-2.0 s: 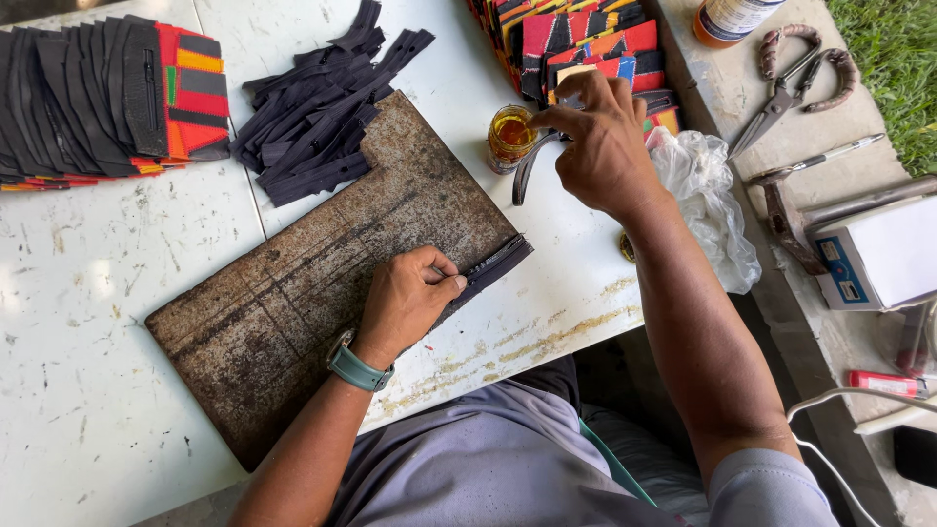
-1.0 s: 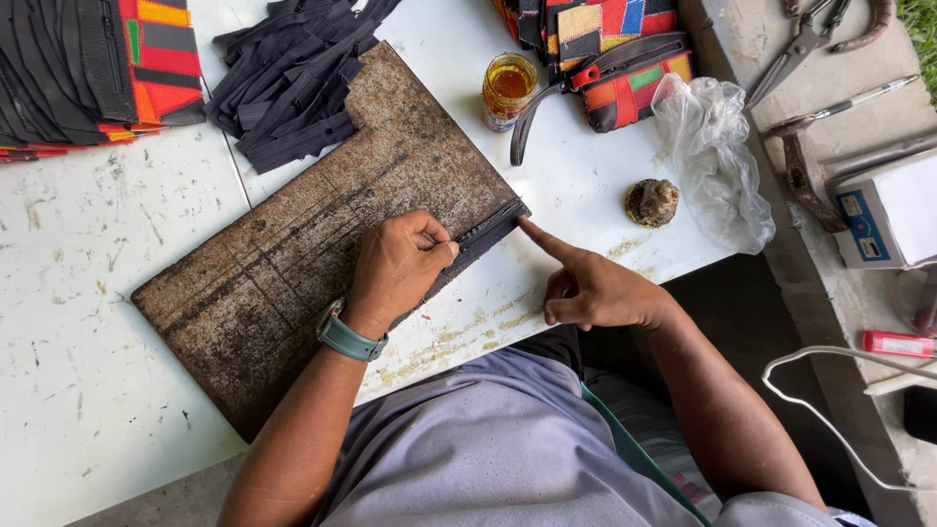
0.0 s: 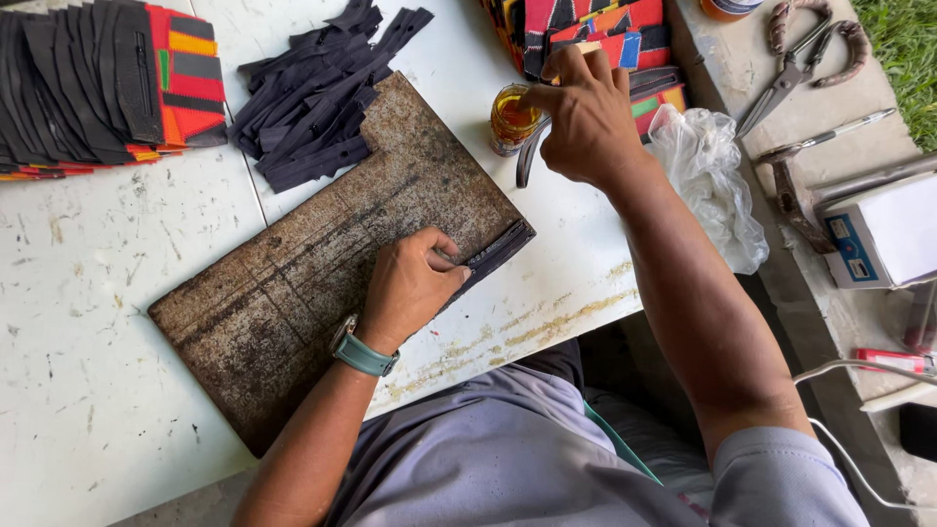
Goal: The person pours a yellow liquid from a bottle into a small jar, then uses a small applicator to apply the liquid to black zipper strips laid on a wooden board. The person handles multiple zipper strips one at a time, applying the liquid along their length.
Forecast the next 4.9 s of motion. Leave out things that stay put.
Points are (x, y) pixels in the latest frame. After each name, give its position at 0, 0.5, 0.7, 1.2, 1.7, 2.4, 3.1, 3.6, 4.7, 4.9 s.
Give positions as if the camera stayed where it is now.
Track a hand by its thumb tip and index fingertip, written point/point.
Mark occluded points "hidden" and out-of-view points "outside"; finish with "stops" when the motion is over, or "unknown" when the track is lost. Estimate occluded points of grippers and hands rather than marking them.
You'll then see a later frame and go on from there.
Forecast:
black zipper strip: (479, 265) (480, 264) (478, 265) (481, 264) (481, 264) (478, 266) (480, 269) (354, 310) (309, 271) (306, 272)
left hand: (467, 271)/(452, 257) (467, 269)/(453, 260) (464, 268)/(452, 260) (466, 268)/(453, 262) (467, 269)/(454, 262) (466, 268)/(454, 264) (466, 271)/(453, 264) (337, 306)/(335, 269) (294, 223)/(289, 196) (298, 222)/(290, 196)
right hand: (565, 136)/(520, 107) (585, 127)/(533, 104) (591, 186)/(554, 154) (570, 323)/(536, 229) (536, 355)/(492, 267) (501, 359)/(464, 285) (511, 331)/(486, 285) (477, 287)/(452, 204) (401, 306)/(386, 227) (399, 305)/(383, 229)

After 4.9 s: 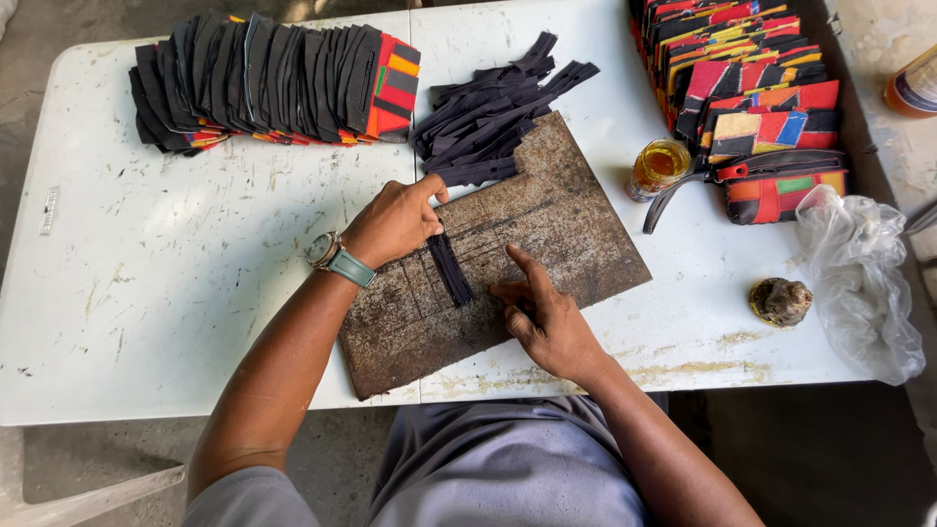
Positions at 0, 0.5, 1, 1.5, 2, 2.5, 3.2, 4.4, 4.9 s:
black zipper strip: hidden hidden (488, 217) (564, 289) (564, 267) (567, 262) stops
left hand: (443, 224)/(443, 201) (485, 148)/(475, 139) (520, 194)/(521, 179) (587, 277)/(588, 271) (572, 270)/(570, 262) stops
right hand: (512, 314)/(515, 244) (526, 308)/(529, 247) (711, 198)/(694, 154) (689, 180)/(645, 167) (720, 202)/(666, 175) (683, 294)/(643, 269) (616, 377)/(616, 287) (677, 202)/(677, 165) (630, 378)/(628, 283)

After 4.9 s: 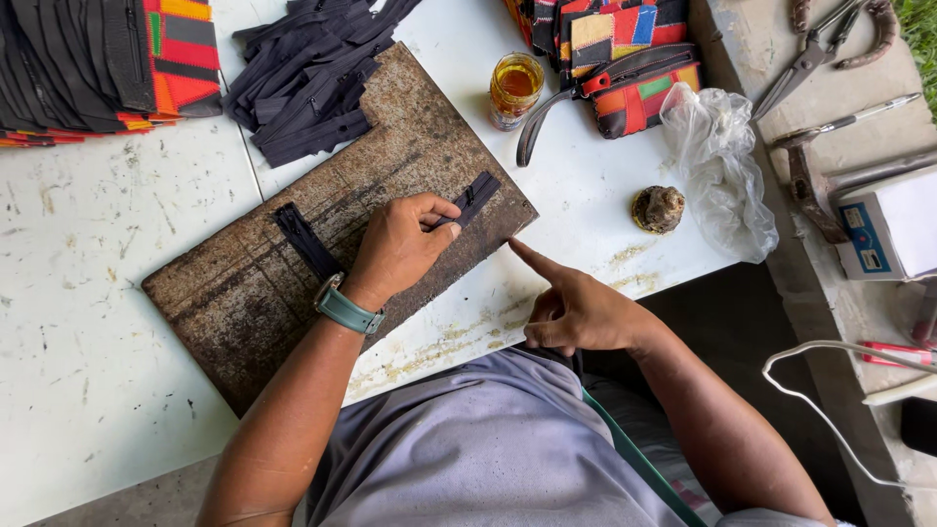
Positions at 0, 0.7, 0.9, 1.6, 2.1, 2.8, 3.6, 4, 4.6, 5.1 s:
black zipper strip: (451, 215) (452, 215) (453, 218) (456, 216) (455, 218) (454, 222) (487, 241) (486, 241) (483, 239) (478, 239)
left hand: (457, 228)/(454, 214) (459, 228)/(456, 214) (460, 228)/(455, 216) (460, 230)/(457, 216) (459, 227)/(455, 215) (460, 230)/(456, 216) (495, 234)/(495, 225) (490, 239)/(489, 232) (466, 257)/(458, 221) (462, 257)/(449, 222)
right hand: (538, 328)/(521, 227) (491, 364)/(459, 279) (504, 340)/(473, 262) (572, 258)/(546, 204) (500, 314)/(477, 261) (574, 238)/(539, 199) (590, 243)/(582, 179) (581, 258)/(568, 180) (598, 116)/(552, 74) (567, 84)/(515, 80)

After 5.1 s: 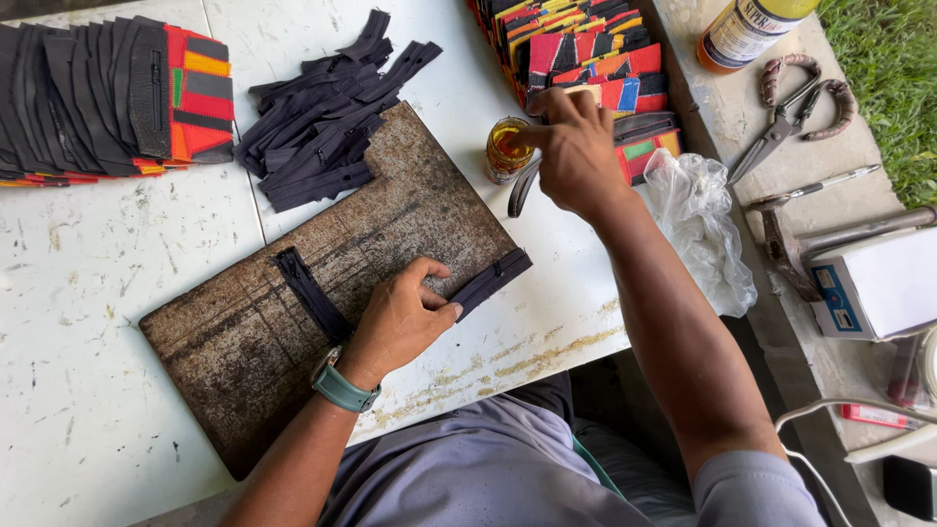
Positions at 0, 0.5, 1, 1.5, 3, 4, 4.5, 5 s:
left hand: (457, 309)/(444, 274) (457, 309)/(444, 270) (458, 309)/(444, 268) (460, 307)/(445, 269) (460, 303)/(444, 257) (458, 301)/(443, 264) (461, 281)/(459, 264) (491, 266)/(488, 264)
right hand: (556, 149)/(509, 144) (584, 275)/(542, 238) (577, 288)/(536, 250) (591, 202)/(554, 161) (542, 366)/(524, 270) (506, 368)/(484, 309) (509, 329)/(491, 304) (530, 163)/(520, 143)

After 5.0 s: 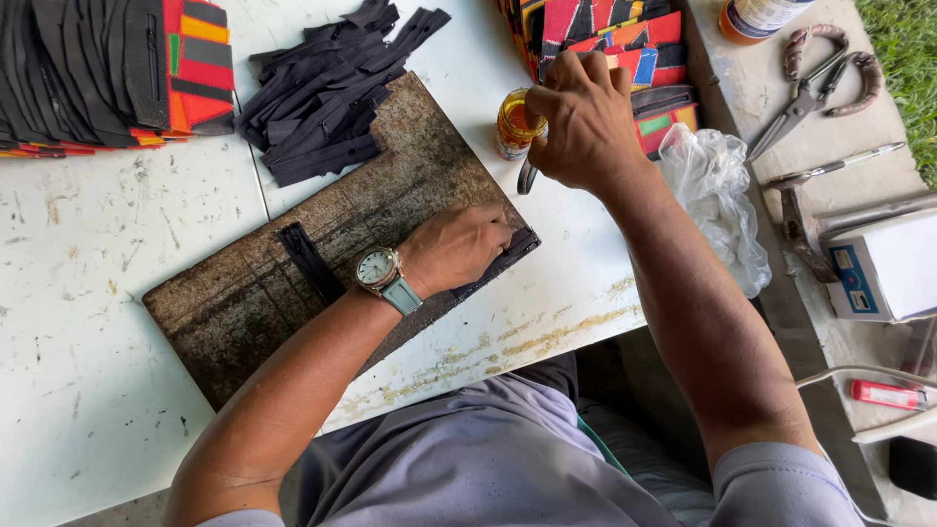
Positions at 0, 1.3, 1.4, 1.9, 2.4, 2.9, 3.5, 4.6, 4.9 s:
black zipper strip: (489, 268) (502, 213) (501, 216) (500, 208) (499, 207) (472, 237) (553, 257) (486, 265) (482, 264)
left hand: (501, 245)/(498, 243) (486, 198)/(474, 185) (485, 199)/(473, 185) (486, 192)/(475, 181) (485, 191)/(476, 183) (460, 220)/(455, 196) (562, 243)/(549, 217) (478, 247)/(459, 235) (469, 248)/(449, 238)
right hand: (543, 139)/(533, 117) (548, 153)/(535, 102) (559, 157)/(545, 107) (561, 348)/(542, 242) (558, 331)/(532, 250) (569, 312)/(534, 243) (633, 248)/(646, 180) (572, 118)/(526, 99) (594, 134)/(539, 101)

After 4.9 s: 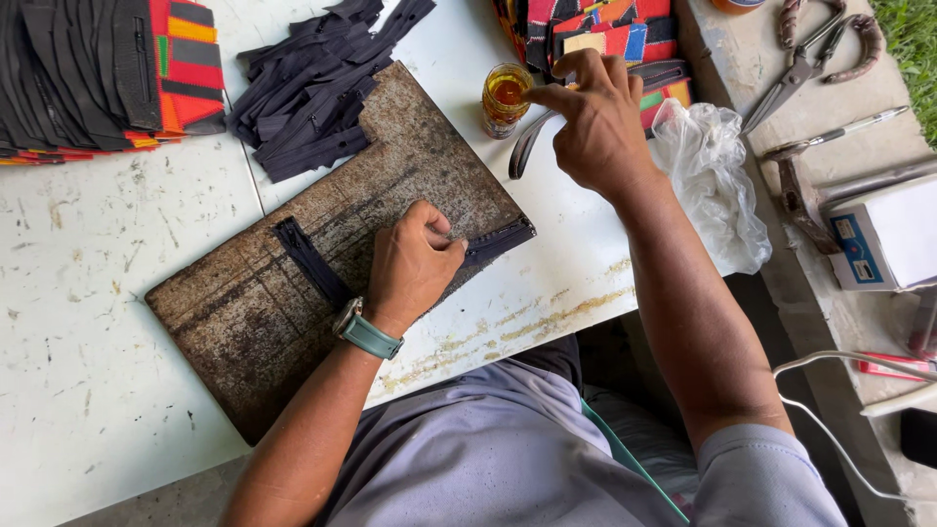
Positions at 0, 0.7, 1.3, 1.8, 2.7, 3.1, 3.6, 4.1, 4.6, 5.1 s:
left hand: (464, 240)/(444, 230) (466, 261)/(448, 238) (463, 259)/(442, 244) (462, 259)/(442, 246) (458, 267)/(438, 239) (459, 266)/(442, 238) (459, 267)/(445, 241) (457, 265)/(442, 241) (454, 263)/(442, 242) (451, 269)/(454, 270)
right hand: (584, 121)/(528, 91) (557, 298)/(534, 207) (551, 337)/(539, 235) (534, 339)/(516, 238) (542, 133)/(535, 104) (533, 116)/(518, 95) (528, 351)/(508, 240) (488, 379)/(475, 275) (488, 357)/(460, 280) (508, 349)/(487, 283)

